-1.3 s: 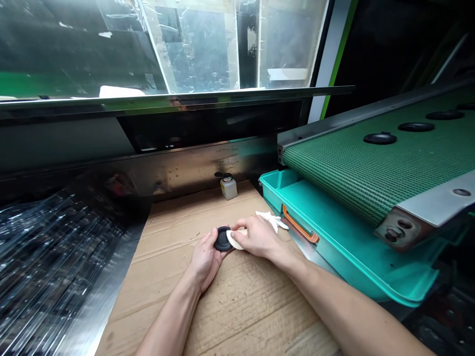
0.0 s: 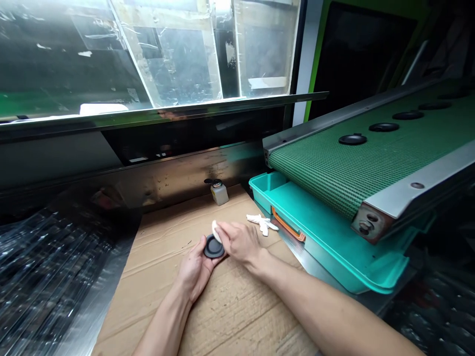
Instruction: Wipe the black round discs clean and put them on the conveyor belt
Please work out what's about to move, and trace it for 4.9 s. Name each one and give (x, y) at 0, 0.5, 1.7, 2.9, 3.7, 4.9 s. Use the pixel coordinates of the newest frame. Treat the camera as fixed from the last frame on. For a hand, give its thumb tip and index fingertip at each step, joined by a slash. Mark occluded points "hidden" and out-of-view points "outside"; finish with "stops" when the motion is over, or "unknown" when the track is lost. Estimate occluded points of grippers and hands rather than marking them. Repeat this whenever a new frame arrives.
black round disc: (214, 246) (212, 249) (211, 245) (198, 254) (177, 244) (170, 232)
white round wiping pad: (217, 231) (230, 227) (231, 233) (234, 237) (232, 237) (228, 235)
left hand: (209, 238)/(218, 235) (205, 240)/(216, 234) (212, 241)/(211, 231) (208, 247)/(202, 247) (186, 245)/(183, 240) (185, 243)/(176, 230)
right hand: (222, 230)/(219, 223) (231, 224)/(229, 219) (233, 227)/(231, 223) (232, 230)/(231, 226) stops

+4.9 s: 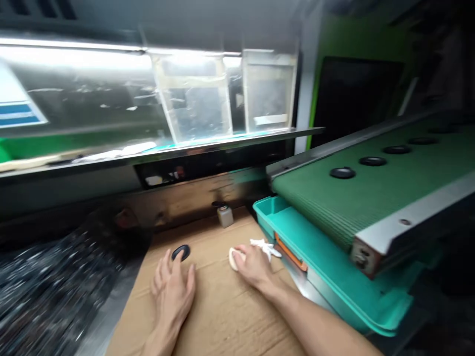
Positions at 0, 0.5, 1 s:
black round disc: (342, 173) (342, 173) (322, 174)
left hand: (194, 265)/(187, 251) (350, 167)/(336, 157) (335, 176)/(326, 167)

